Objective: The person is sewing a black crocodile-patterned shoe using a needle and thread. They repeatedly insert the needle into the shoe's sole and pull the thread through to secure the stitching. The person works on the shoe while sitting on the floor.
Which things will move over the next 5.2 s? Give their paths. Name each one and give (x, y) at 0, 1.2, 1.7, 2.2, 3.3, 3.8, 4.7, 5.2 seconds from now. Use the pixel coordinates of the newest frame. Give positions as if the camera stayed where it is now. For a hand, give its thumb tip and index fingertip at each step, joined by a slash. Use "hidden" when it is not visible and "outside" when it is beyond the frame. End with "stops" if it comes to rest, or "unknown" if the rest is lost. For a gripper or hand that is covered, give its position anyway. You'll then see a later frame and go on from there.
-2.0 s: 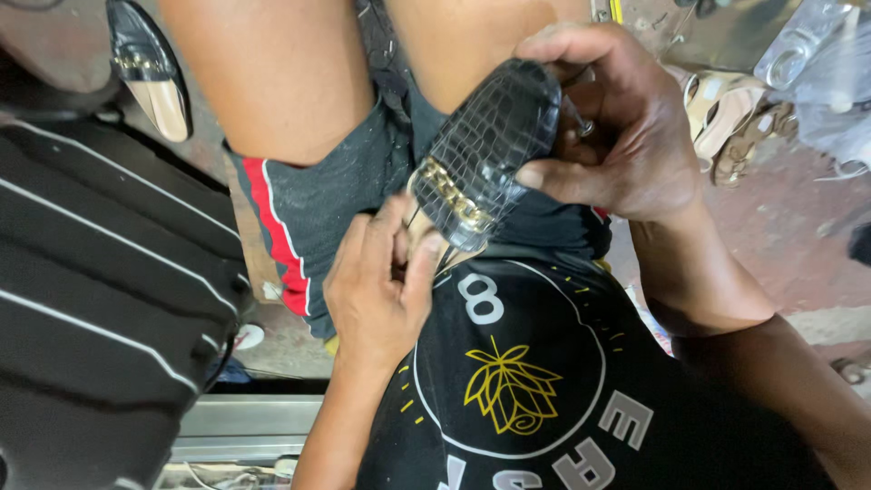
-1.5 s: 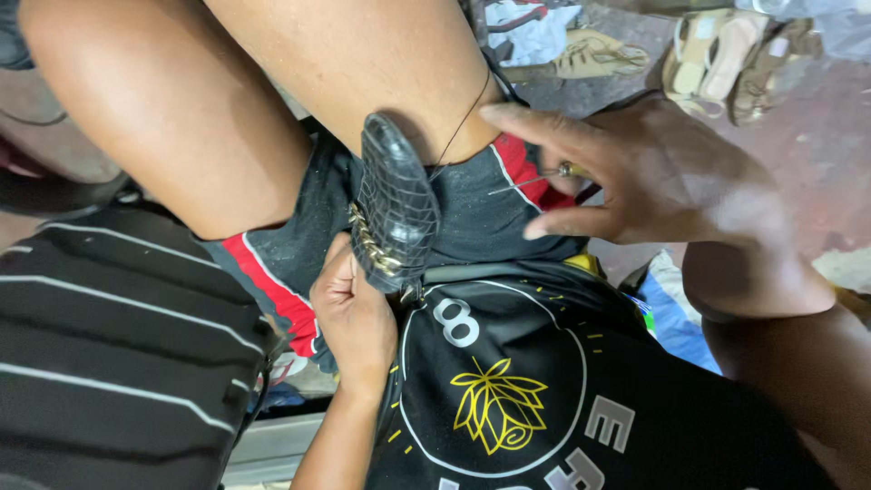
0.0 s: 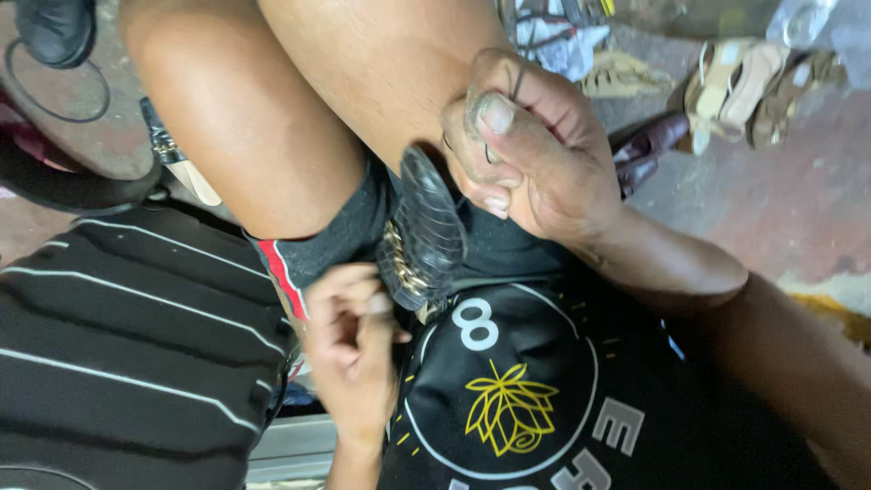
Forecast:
black crocodile-patterned shoe with gold chain: (425, 231) (443, 230) (430, 197) (435, 218) (387, 272) (381, 250) (425, 212) (420, 213)
sewing awl with wooden handle: (490, 152) (506, 142) (487, 113) hidden (369, 248) (384, 236) (478, 179) hidden
black sewing thread: (517, 82) (491, 47) (493, 76) (454, 52) (465, 125) (465, 125) (465, 125) hidden
left hand: (382, 296)/(364, 272) (415, 307)/(381, 284) (453, 300)/(431, 269) (497, 280)/(457, 188) (329, 341)/(403, 216) (369, 315)/(405, 232) (448, 266)/(441, 210) (442, 269)/(437, 215)
right hand: (488, 105)/(505, 149) (451, 140)/(471, 154) (442, 117)/(455, 126) (450, 114)/(458, 129) (436, 252)/(388, 250) (446, 241)/(399, 230) (539, 176)/(480, 172) (509, 180)/(497, 161)

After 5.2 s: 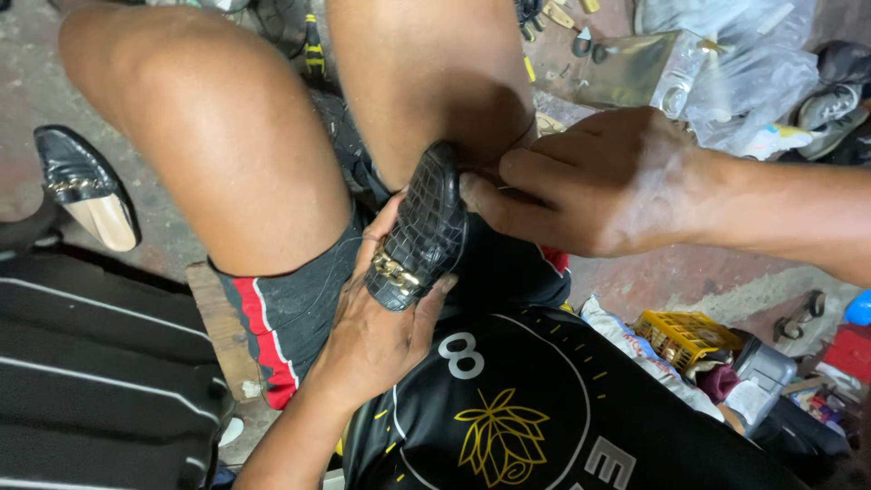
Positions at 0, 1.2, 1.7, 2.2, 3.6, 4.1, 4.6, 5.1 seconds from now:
black crocodile-patterned shoe with gold chain: (419, 229) (459, 206) (444, 221) (452, 230) (434, 236) (436, 236) (430, 236) (532, 216)
sewing awl with wooden handle: hidden (578, 143) (598, 179) (530, 181) hidden hidden (541, 167) (587, 182)
black sewing thread: hidden hidden hidden (549, 141) hidden hidden (560, 174) (597, 159)
left hand: (443, 284)/(445, 229) (348, 349)/(337, 345) (424, 284)/(439, 293) (436, 276)/(429, 303) (437, 275)/(438, 313) (423, 281)/(426, 314) (401, 298)/(418, 298) (502, 283)/(484, 260)
right hand: (512, 199)/(500, 181) (551, 167)/(549, 153) (551, 177)/(532, 175) (570, 197)/(538, 187) (545, 204)/(533, 196) (527, 209)/(525, 184) (530, 213)/(591, 151) (569, 236)/(618, 174)

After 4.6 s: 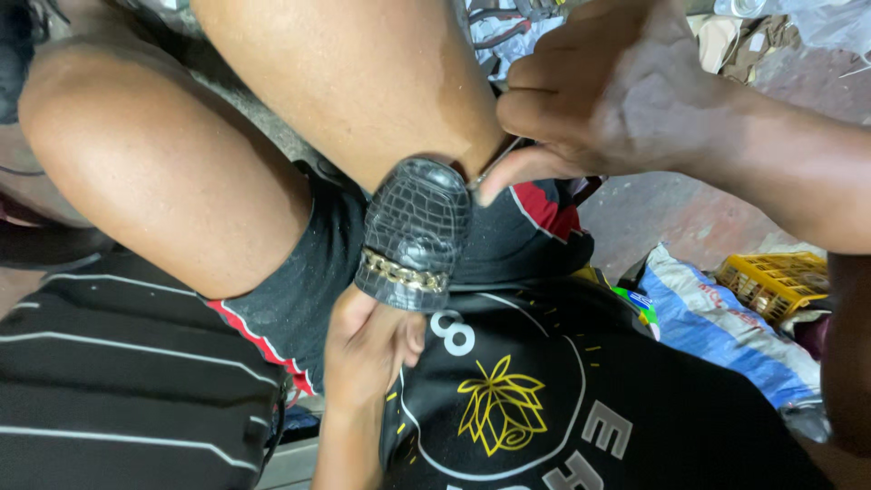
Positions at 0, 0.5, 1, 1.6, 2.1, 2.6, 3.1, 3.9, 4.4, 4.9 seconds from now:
black crocodile-patterned shoe with gold chain: (415, 234) (459, 223) stops
sewing awl with wooden handle: (506, 150) (562, 157) (533, 186) (544, 158) (559, 146) (543, 156) (548, 143) (543, 128) (542, 146) (536, 143)
black sewing thread: (476, 177) (496, 157) (490, 185) (501, 160) (489, 161) (478, 179) (499, 179) (500, 170) (474, 181) (484, 178)
left hand: (403, 295)/(419, 293) (463, 285)/(431, 268) (446, 224)/(437, 220) (492, 195)/(487, 183) (470, 225)/(461, 168) (461, 205)/(449, 159) (491, 187)/(481, 163) (475, 185)/(468, 177) (469, 180)/(465, 164) (467, 181)/(463, 174)
right hand: (503, 200)/(560, 122) (549, 220)/(600, 141) (505, 251)/(512, 181) (508, 201)/(526, 172) (519, 183)/(531, 165) (500, 181)/(506, 175) (516, 175)/(519, 174) (519, 159)/(525, 165) (498, 202)/(487, 168) (492, 181)/(508, 170)

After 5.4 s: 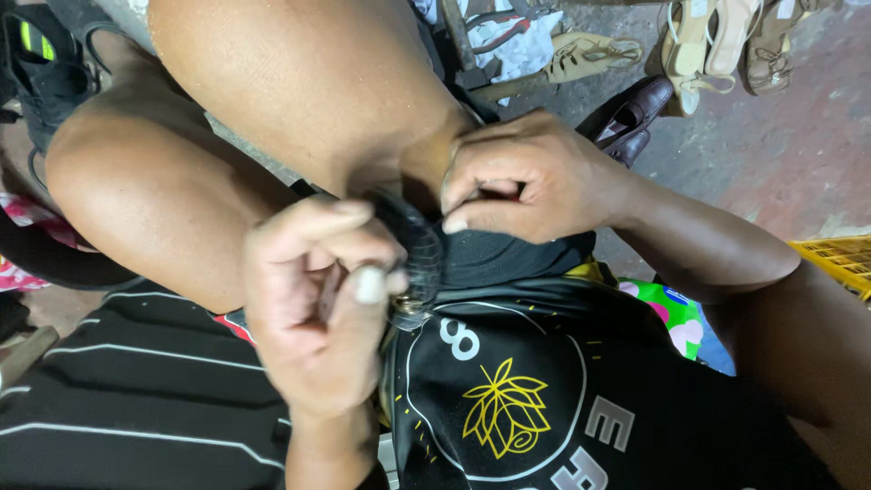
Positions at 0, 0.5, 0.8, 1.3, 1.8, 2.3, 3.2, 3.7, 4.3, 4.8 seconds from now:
black crocodile-patterned shoe with gold chain: (415, 256) (415, 256) (415, 256) (415, 256) (376, 241) (364, 258) (371, 250) (375, 213) (319, 234) (366, 235)
sewing awl with wooden handle: (506, 164) (520, 186) (525, 174) (532, 158) (460, 160) (445, 178) (440, 167) (399, 166) (352, 163) (396, 113)
black sewing thread: (429, 229) (434, 256) (457, 156) (445, 137) (372, 262) (316, 357) (391, 268) (425, 229) (337, 298) (394, 167)
left hand: (388, 257)/(359, 204) (489, 237)/(417, 146) (488, 239)/(393, 147) (472, 236)/(349, 138) (396, 305)/(329, 248) (276, 382)/(297, 371) (328, 347)/(287, 327) (389, 230)/(401, 263) (342, 286)/(338, 308) (378, 281)/(371, 284)
right hand: (455, 226)/(460, 203) (458, 238)/(462, 208) (521, 169)/(515, 140) (540, 139)/(521, 97) (439, 227)/(380, 142) (418, 245)/(368, 156) (421, 220)/(382, 142) unknown

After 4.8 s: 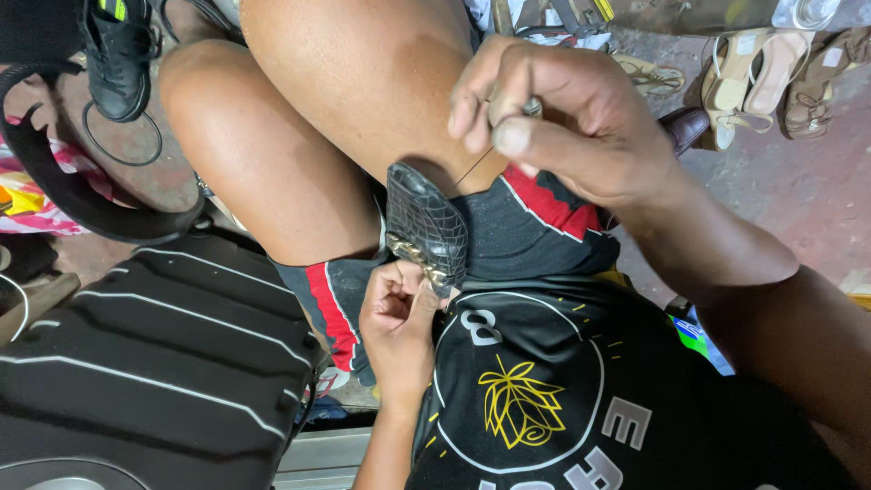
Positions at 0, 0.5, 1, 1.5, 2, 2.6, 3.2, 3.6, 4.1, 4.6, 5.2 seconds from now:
black crocodile-patterned shoe with gold chain: (426, 231) (430, 243) (439, 228) (383, 259) (385, 262) (406, 248) (471, 240) (471, 242) (487, 246) (495, 238) (500, 220)
sewing awl with wooden handle: (531, 106) (480, 76) (503, 164) (534, 187) (384, 249) (417, 233) (503, 218) (560, 206) (636, 190) (654, 177) (582, 177)
black sewing thread: (474, 166) (456, 193) (466, 115) (483, 125) (483, 125) (483, 125) (483, 125) (483, 125) (509, 127) (499, 125) (493, 109)
left hand: (431, 279)/(423, 281) (430, 288)/(441, 301) (461, 250)/(346, 199) (364, 291)/(344, 196) (375, 295)/(357, 205) (395, 256)/(387, 181) (504, 240)/(479, 168) (509, 219)/(485, 149) (413, 312)/(401, 301) (424, 297)/(426, 287) (465, 274)/(470, 289)
right hand: (501, 136)/(509, 148) (457, 109)/(481, 146) (485, 108)/(493, 150) (473, 195)/(444, 165) (426, 251)/(388, 244) (472, 243)/(426, 223) (575, 246)/(522, 210) (576, 228)/(530, 203) (607, 202)/(582, 189) (605, 174)/(594, 176) (617, 183)/(585, 181)

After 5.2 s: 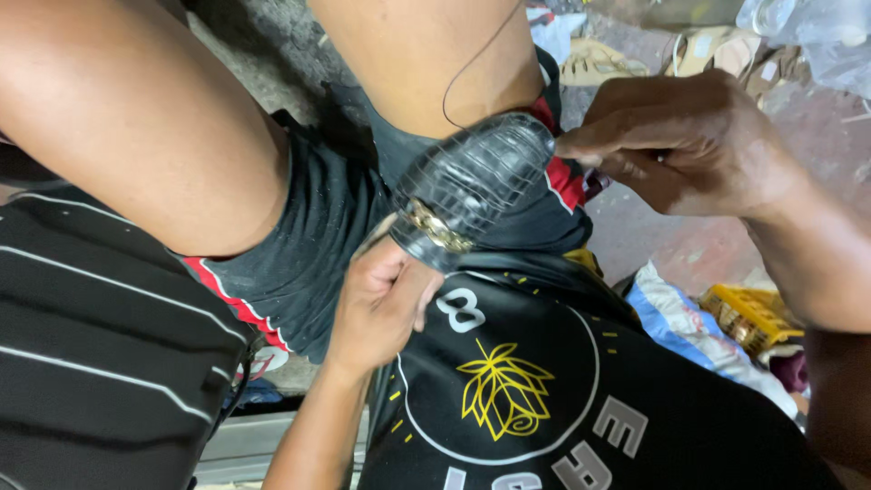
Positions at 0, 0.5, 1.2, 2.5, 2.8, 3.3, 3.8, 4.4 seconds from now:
black crocodile-patterned shoe with gold chain: (470, 191) (464, 207) (448, 206) (452, 200) (448, 213) (426, 224) (467, 176) (467, 176)
sewing awl with wooden handle: (561, 147) (551, 164) hidden hidden hidden (588, 141) (649, 158) (539, 193)
black sewing thread: (470, 65) (478, 73) (475, 78) (465, 80) (469, 83) (466, 79) (456, 61) (419, 207)
left hand: (429, 248)/(433, 265) (445, 251)/(439, 274) (439, 246)/(437, 273) (439, 252)/(437, 255) (430, 262)/(426, 279) (401, 267)/(410, 276) (517, 241)/(500, 204) (403, 217)/(380, 150)
right hand: (595, 157)/(564, 151) (602, 178)/(562, 168) (586, 183)/(563, 165) (555, 181)/(552, 165) (552, 199)/(577, 163) (561, 188)/(653, 133) (585, 210)/(660, 143) (503, 235)/(483, 172)

